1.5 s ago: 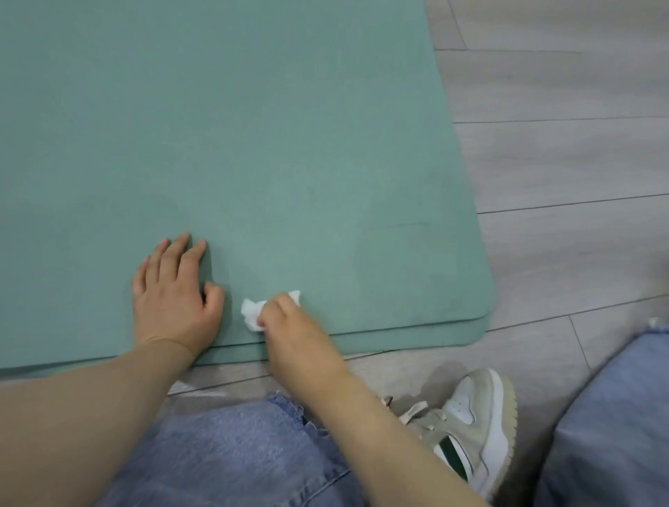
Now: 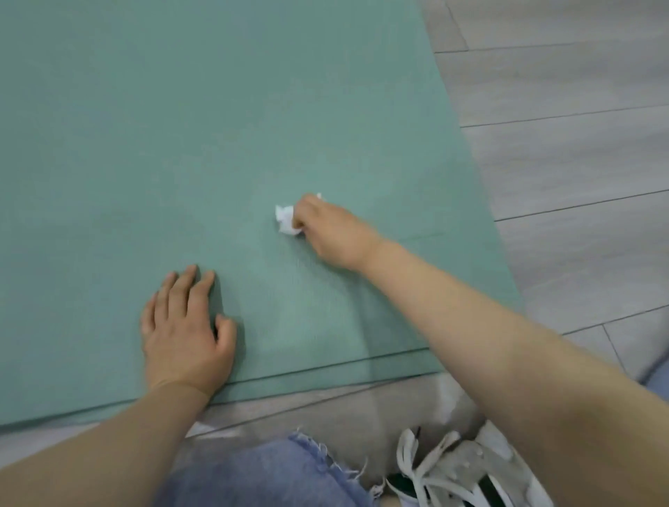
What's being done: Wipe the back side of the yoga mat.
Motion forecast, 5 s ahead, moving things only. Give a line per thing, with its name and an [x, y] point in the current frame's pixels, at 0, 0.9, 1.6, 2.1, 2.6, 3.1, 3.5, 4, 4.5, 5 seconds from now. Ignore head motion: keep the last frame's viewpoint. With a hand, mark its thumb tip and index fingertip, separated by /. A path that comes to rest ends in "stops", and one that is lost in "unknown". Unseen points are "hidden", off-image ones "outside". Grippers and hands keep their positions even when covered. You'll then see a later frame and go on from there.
crumpled white wipe: [291, 217] [342, 246] [376, 340] [389, 269] [402, 168] [418, 176] [435, 336] [449, 283] [451, 165] [475, 237]
right hand: [316, 224]/[308, 222] [362, 257]/[353, 256] [399, 354]/[391, 352] [408, 276]/[399, 274] [406, 171]/[407, 173] [429, 182]/[421, 181] [449, 343]/[446, 341] [459, 285]/[459, 287] [460, 175]/[457, 173] [484, 238]/[480, 242]

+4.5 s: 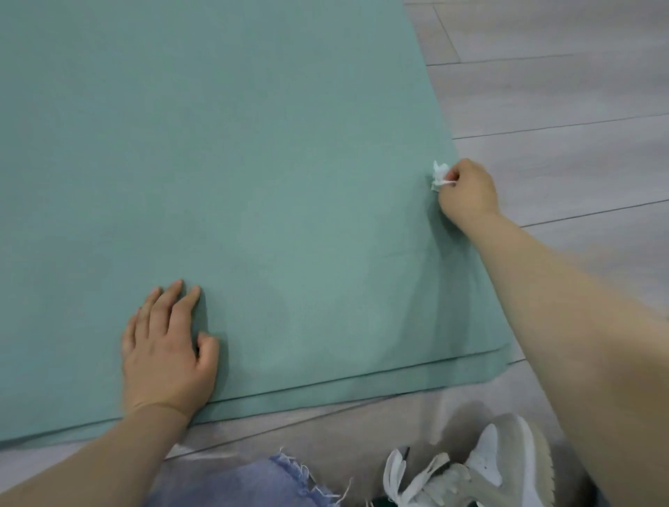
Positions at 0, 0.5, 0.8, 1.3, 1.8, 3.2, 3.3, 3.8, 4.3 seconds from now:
crumpled white wipe: [441, 177] [465, 249] [465, 205] [499, 340] [349, 199] [276, 33] [276, 10] outside outside
left hand: [201, 335]/[190, 295] [202, 334]/[191, 296] [201, 334]/[189, 294] [202, 338]/[192, 297] [170, 270]/[160, 250] [169, 84]/[169, 71] [168, 83]/[169, 71] [168, 88]/[169, 75] [170, 91]/[170, 76]
right hand: [450, 186]/[448, 184] [474, 251]/[470, 254] [476, 214]/[473, 216] [514, 352]/[514, 356] [362, 203]/[356, 195] [281, 29]/[285, 30] [281, 5]/[287, 6] outside outside

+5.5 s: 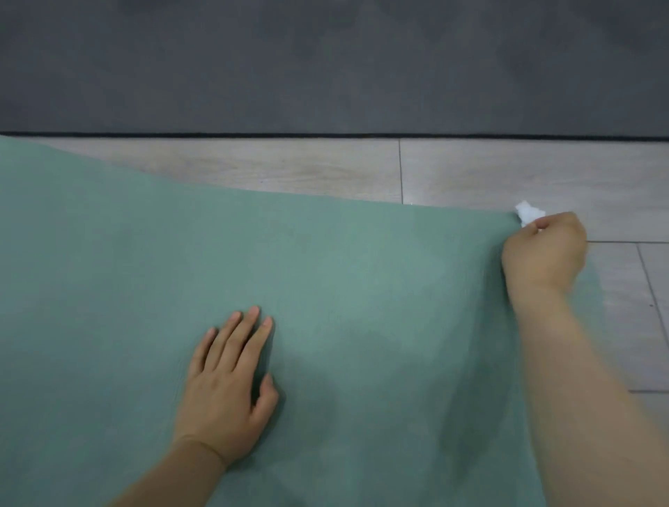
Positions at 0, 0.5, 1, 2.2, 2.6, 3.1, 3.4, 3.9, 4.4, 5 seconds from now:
crumpled white wipe: [531, 215] [518, 218] [374, 255] [318, 324] [539, 269] [572, 276] [305, 306] [442, 285] [603, 337] [576, 358]
right hand: [539, 229]/[538, 227] [532, 229]/[530, 229] [392, 266]/[382, 253] [344, 329]/[330, 321] [543, 289]/[538, 280] [579, 290]/[583, 278] [327, 320]/[323, 306] [444, 306]/[438, 293] [604, 356]/[597, 347] [571, 380]/[569, 375]

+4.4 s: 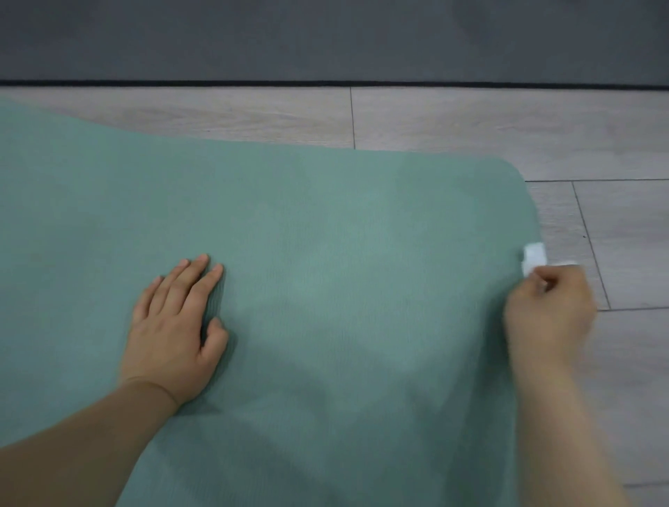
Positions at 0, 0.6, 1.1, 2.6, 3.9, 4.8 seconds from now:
crumpled white wipe: [537, 261] [514, 283] [444, 277] [478, 339] [518, 430] [263, 192]
right hand: [538, 278]/[533, 273] [510, 304]/[509, 300] [450, 300]/[441, 285] [468, 360]/[466, 349] [520, 459]/[511, 438] [283, 206]/[274, 196]

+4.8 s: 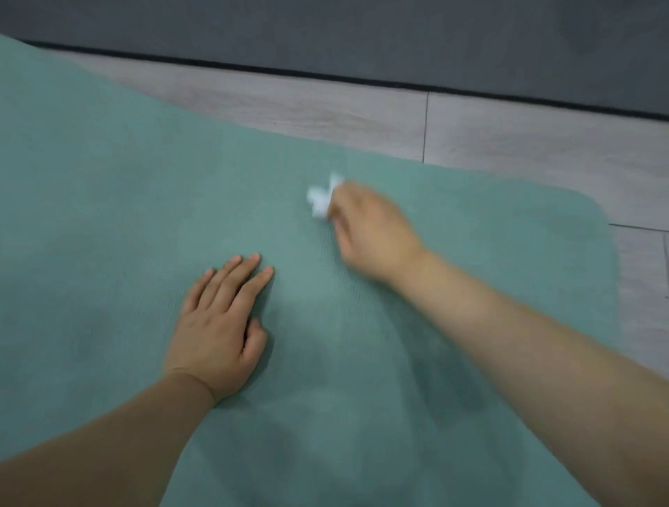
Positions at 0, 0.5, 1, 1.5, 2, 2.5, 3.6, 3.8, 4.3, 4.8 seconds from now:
crumpled white wipe: [324, 198] [390, 134] [354, 281] [406, 474] [406, 424] [468, 251] [494, 302] [529, 184] [521, 286] [555, 452]
right hand: [342, 216]/[333, 203] [402, 140]/[403, 137] [379, 301]/[359, 295] [446, 492]/[432, 466] [420, 415]/[390, 409] [485, 272]/[479, 262] [508, 329]/[503, 320] [547, 193]/[543, 189] [535, 303]/[532, 297] [553, 480]/[550, 475]

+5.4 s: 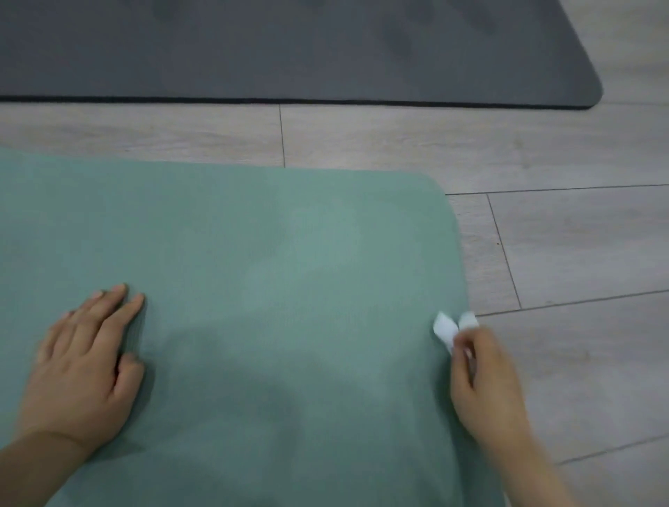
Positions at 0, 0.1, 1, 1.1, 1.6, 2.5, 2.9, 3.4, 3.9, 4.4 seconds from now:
crumpled white wipe: [453, 330] [460, 357] [453, 380] [441, 329] [113, 216] [16, 208] [13, 213] [18, 214] outside outside
left hand: [130, 354]/[138, 301] [131, 353]/[137, 300] [131, 354]/[137, 299] [131, 356]/[136, 300] [131, 356]/[141, 304] [140, 363]/[150, 312] [13, 373]/outside outside outside outside
right hand: [460, 350]/[457, 348] [466, 376]/[463, 372] [461, 398]/[457, 397] [448, 348]/[444, 349] [138, 221]/[132, 218] [40, 219]/[40, 219] [35, 223]/[37, 221] [40, 222]/[39, 220] outside outside

